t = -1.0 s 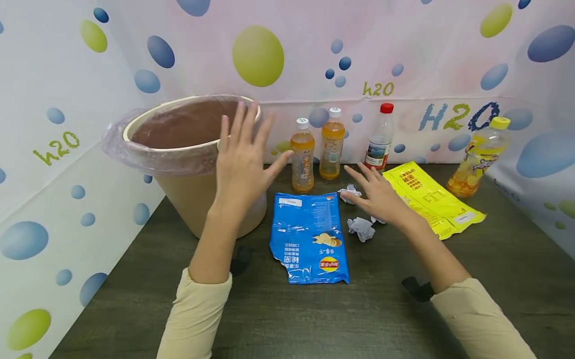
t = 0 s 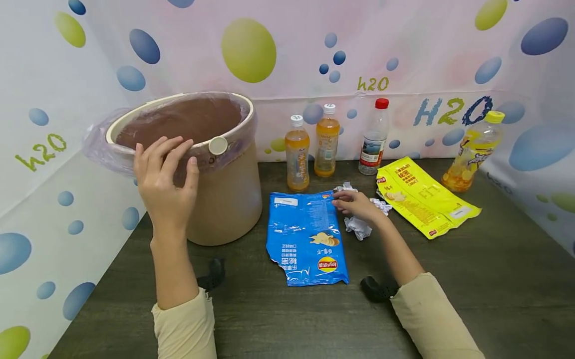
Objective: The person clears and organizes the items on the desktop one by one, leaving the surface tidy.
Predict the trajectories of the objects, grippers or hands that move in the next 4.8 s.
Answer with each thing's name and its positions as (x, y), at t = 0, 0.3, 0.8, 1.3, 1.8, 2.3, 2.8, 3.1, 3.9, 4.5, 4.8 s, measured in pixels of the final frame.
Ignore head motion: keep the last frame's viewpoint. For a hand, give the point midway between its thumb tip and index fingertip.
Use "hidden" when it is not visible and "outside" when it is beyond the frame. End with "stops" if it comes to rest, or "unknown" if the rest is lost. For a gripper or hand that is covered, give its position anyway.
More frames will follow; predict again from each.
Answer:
blue chip bag: (307, 238) (307, 238) (306, 235) (307, 231) (307, 227) (314, 222) (322, 218) (323, 216) (329, 212) (333, 204) (335, 200)
left hand: (189, 149) (186, 150) (187, 150) (187, 151) (187, 151) (173, 154) (171, 157) stops
right hand: (333, 199) (331, 203) (332, 200) (334, 197) (336, 194) (342, 188) (351, 181) (353, 179) (361, 172) (367, 161) (370, 156)

